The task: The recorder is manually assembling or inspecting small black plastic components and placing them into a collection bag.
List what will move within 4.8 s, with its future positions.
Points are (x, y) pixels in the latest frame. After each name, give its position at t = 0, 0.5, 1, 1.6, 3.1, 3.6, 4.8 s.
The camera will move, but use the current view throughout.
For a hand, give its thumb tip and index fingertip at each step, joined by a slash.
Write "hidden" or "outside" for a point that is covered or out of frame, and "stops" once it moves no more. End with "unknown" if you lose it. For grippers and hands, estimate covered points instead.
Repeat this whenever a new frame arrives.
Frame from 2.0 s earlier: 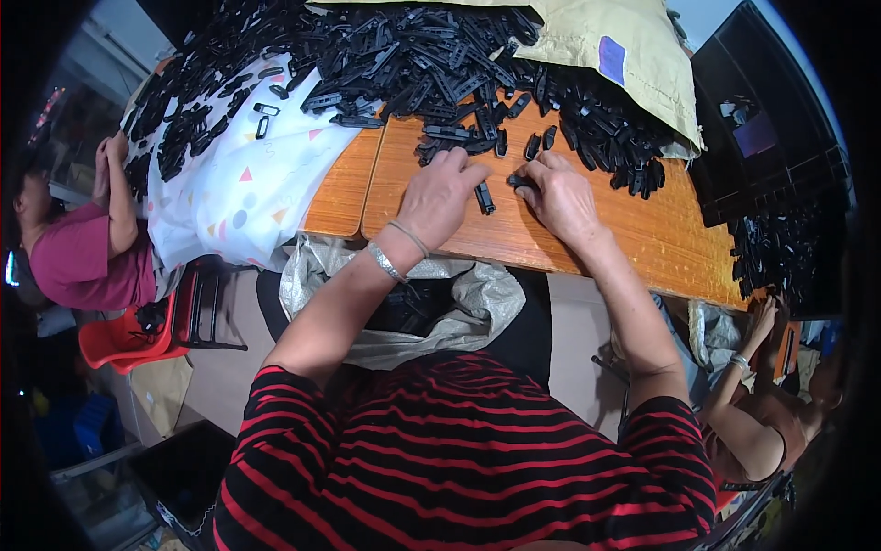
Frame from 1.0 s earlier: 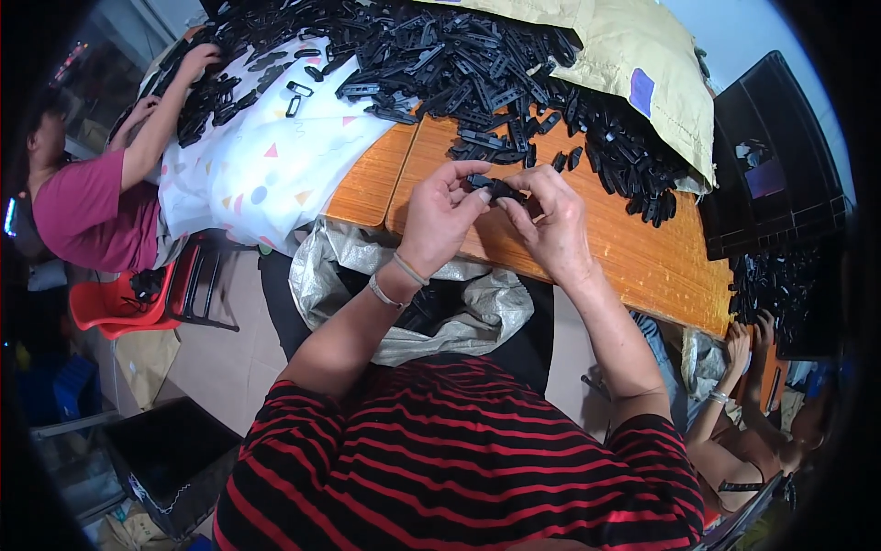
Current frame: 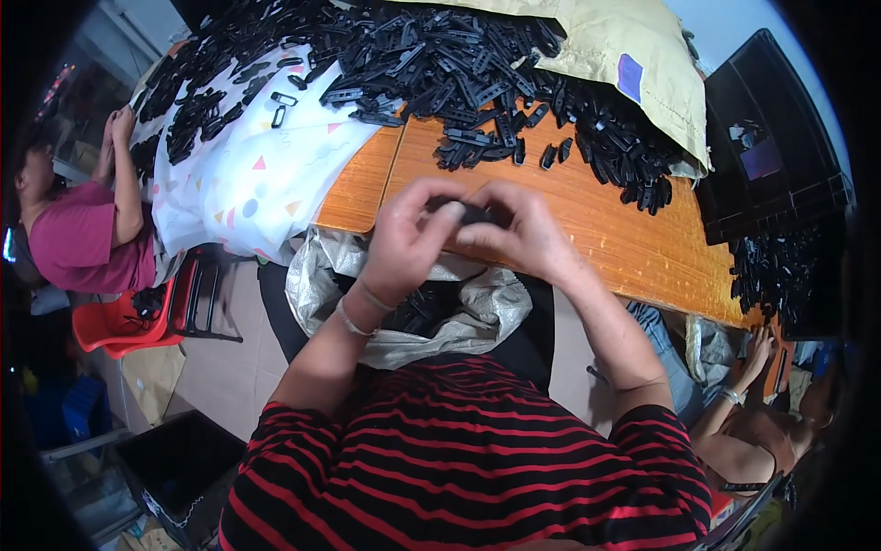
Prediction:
long black plastic clip body: hidden hidden hidden (462, 173) (466, 195) (463, 229) hidden
short black plastic cap: (519, 152) (525, 159) (530, 166) (485, 171) (469, 188) (468, 225) hidden
left hand: (455, 210)/(461, 202) (461, 178)/(463, 165) (463, 148)/(464, 136) (472, 183)/(475, 158) (468, 203)/(470, 168) (461, 237)/(464, 218) (466, 164)/(460, 157)
right hand: (466, 235)/(476, 216) (517, 160)/(530, 149) (530, 167)/(529, 151) (493, 187)/(489, 161) (474, 211)/(490, 191) (460, 250)/(480, 229) (525, 177)/(534, 164)

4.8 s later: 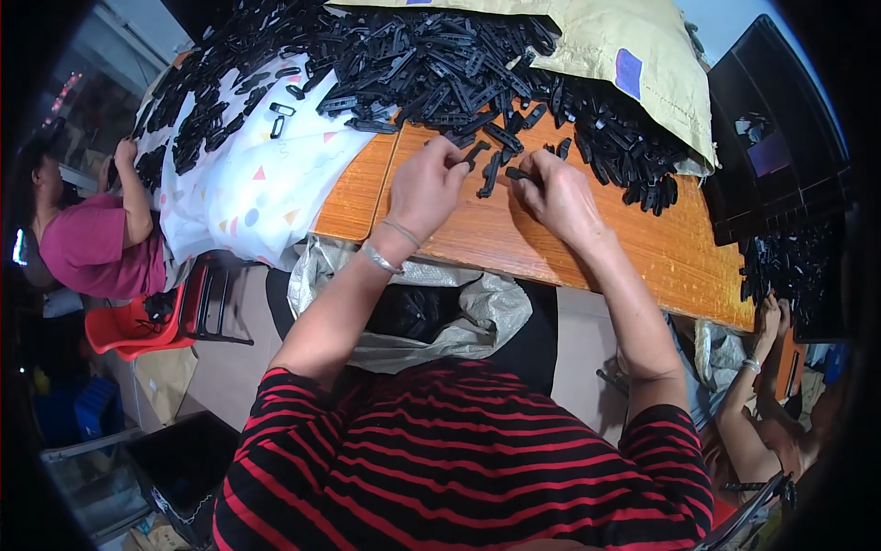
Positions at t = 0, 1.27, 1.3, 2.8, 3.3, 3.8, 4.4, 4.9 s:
long black plastic clip body: (472, 153) (450, 170) (450, 170) (424, 225) hidden hidden hidden hidden
short black plastic cap: (519, 175) (472, 178) (472, 178) (438, 228) hidden hidden hidden hidden
short black plastic cap: (548, 150) (548, 150) (548, 150) (548, 150) (548, 157) (544, 168) (506, 167) (502, 168)
left hand: (462, 169)/(456, 162) (452, 173)/(453, 154) (452, 174)/(453, 156) (424, 226)/(419, 204) (478, 202)/(471, 188) (471, 169)/(465, 162) (488, 180)/(485, 162) (481, 179)/(480, 158)
right hand: (522, 180)/(532, 166) (484, 192)/(479, 168) (485, 190)/(479, 167) (427, 246)/(438, 221) (550, 164)/(555, 158) (550, 175)/(552, 164) (523, 178)/(513, 157) (505, 188)/(503, 170)

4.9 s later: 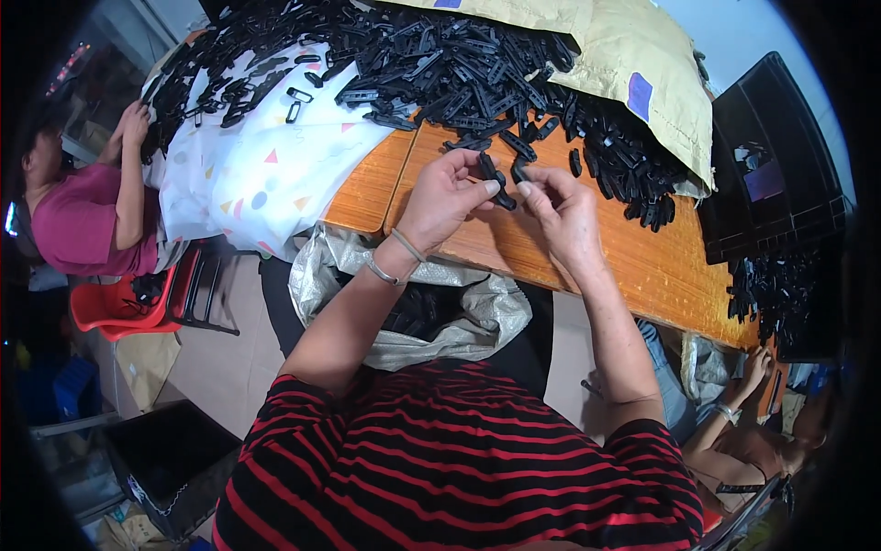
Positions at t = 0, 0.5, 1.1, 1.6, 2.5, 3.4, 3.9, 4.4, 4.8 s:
long black plastic clip body: (494, 182) (491, 176) (466, 177) hidden hidden hidden hidden hidden hidden
short black plastic cap: (520, 172) (506, 182) (477, 175) hidden hidden hidden hidden hidden hidden
long black plastic clip body: hidden hidden hidden hidden (481, 149) (472, 161) (463, 160) (460, 169) (445, 194)
short black plastic cap: hidden hidden hidden hidden (532, 178) (489, 161) (482, 164) (470, 170) (453, 199)
left hand: (497, 182)/(496, 162) (496, 184)/(492, 162) (484, 188)/(480, 169) (430, 262)/(421, 253) (471, 152)/(466, 144) (475, 174)/(483, 163) (468, 171)/(470, 158) (478, 182)/(471, 154) (466, 204)/(457, 189)
right hand: (517, 193)/(515, 176) (505, 193)/(505, 172) (478, 194)/(489, 173) (460, 242)/(469, 231) (544, 185)/(541, 170) (488, 173)/(492, 155) (486, 177)/(485, 161) (473, 187)/(483, 158) (446, 214)/(464, 193)

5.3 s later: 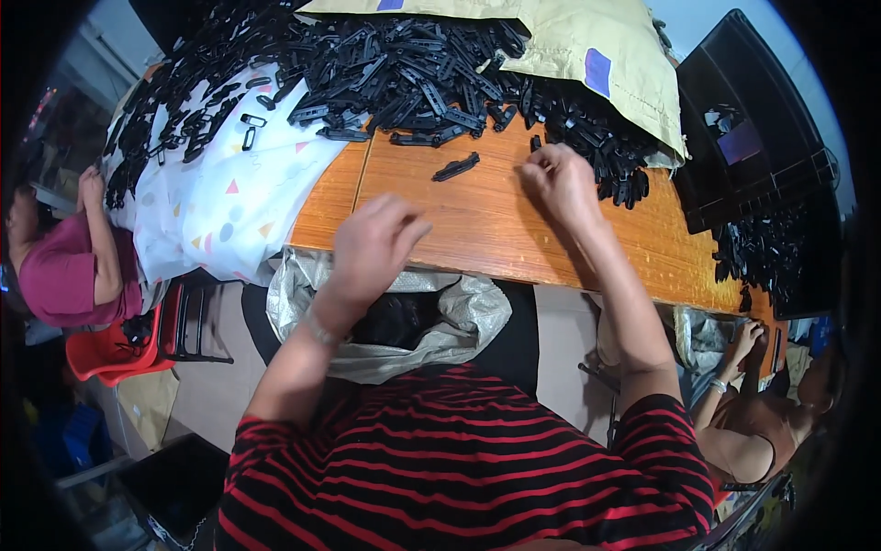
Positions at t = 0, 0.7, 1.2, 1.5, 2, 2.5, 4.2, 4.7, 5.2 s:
long black plastic clip body: (456, 167) (465, 185) (436, 181) (429, 184) (428, 182) (420, 194) hidden hidden hidden
short black plastic cap: (535, 145) (476, 164) (455, 176) (452, 182) (447, 185) (429, 193) hidden hidden hidden
long black plastic clip body: hidden hidden hidden hidden hidden hidden (416, 160) (410, 165) (435, 192)
left hand: (428, 229)/(417, 220) (449, 190)/(445, 184) (428, 175)/(424, 156) (436, 182)/(435, 164) (439, 190)/(434, 158) (433, 202)/(428, 166) (412, 161)/(407, 150) (405, 174)/(398, 162) (451, 192)/(431, 164)
right hand: (523, 168)/(532, 165) (483, 174)/(487, 162) (464, 185)/(469, 172) (462, 191)/(467, 176) (454, 196)/(459, 181) (430, 207)/(441, 183) (505, 185)/(499, 165) (539, 199)/(538, 185) (492, 194)/(502, 188)

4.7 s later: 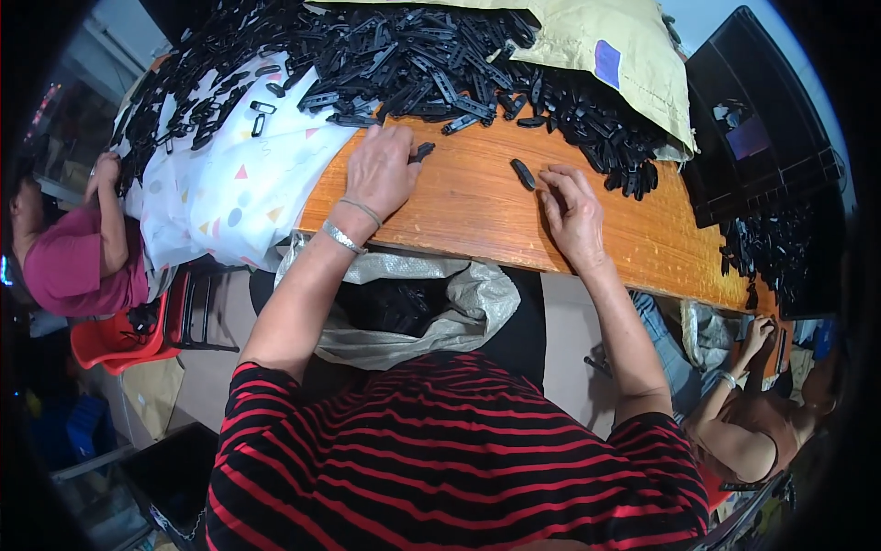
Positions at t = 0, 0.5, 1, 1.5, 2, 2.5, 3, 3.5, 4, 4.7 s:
long black plastic clip body: (420, 153) (445, 180) (451, 176) (450, 171) (448, 170) (448, 179) hidden hidden hidden hidden
short black plastic cap: (523, 174) (496, 173) (472, 177) (470, 172) (463, 174) (455, 177) hidden hidden hidden hidden
short black plastic cap: hidden hidden hidden hidden hidden hidden hidden hidden (532, 154) (482, 141)
left hand: (415, 162)/(407, 149) (461, 180)/(440, 152) (454, 181)/(446, 143) (454, 181)/(443, 142) (459, 182)/(444, 135) (462, 193)/(459, 150) (418, 209)/(421, 199) (474, 141)/(472, 127) (468, 138)/(465, 129) (475, 153)/(464, 142)
right hand: (549, 188)/(548, 175) (502, 183)/(512, 177) (477, 181)/(478, 169) (477, 179)/(474, 167) (471, 182)/(468, 165) (458, 192)/(470, 165) (417, 251)/(423, 227) (533, 125)/(538, 115) (527, 164)/(539, 149) (484, 151)/(484, 135)

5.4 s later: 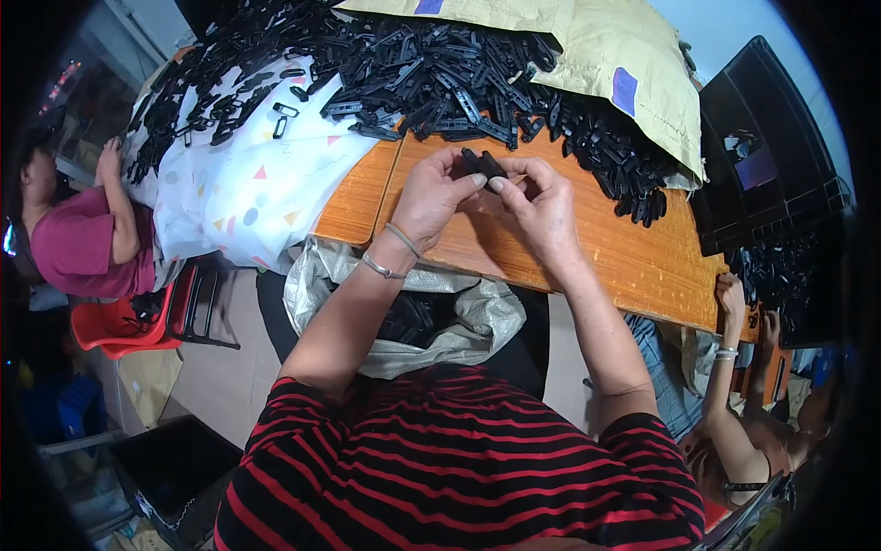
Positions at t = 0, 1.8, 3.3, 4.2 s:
short black plastic cap: hidden hidden (515, 156) (470, 177)
left hand: (482, 176)/(480, 159) (459, 195)/(466, 176) (457, 154)/(468, 149) (454, 177)/(457, 170)
right hand: (496, 182)/(499, 170) (547, 150)/(548, 142) (516, 170)/(522, 151) (475, 184)/(471, 173)

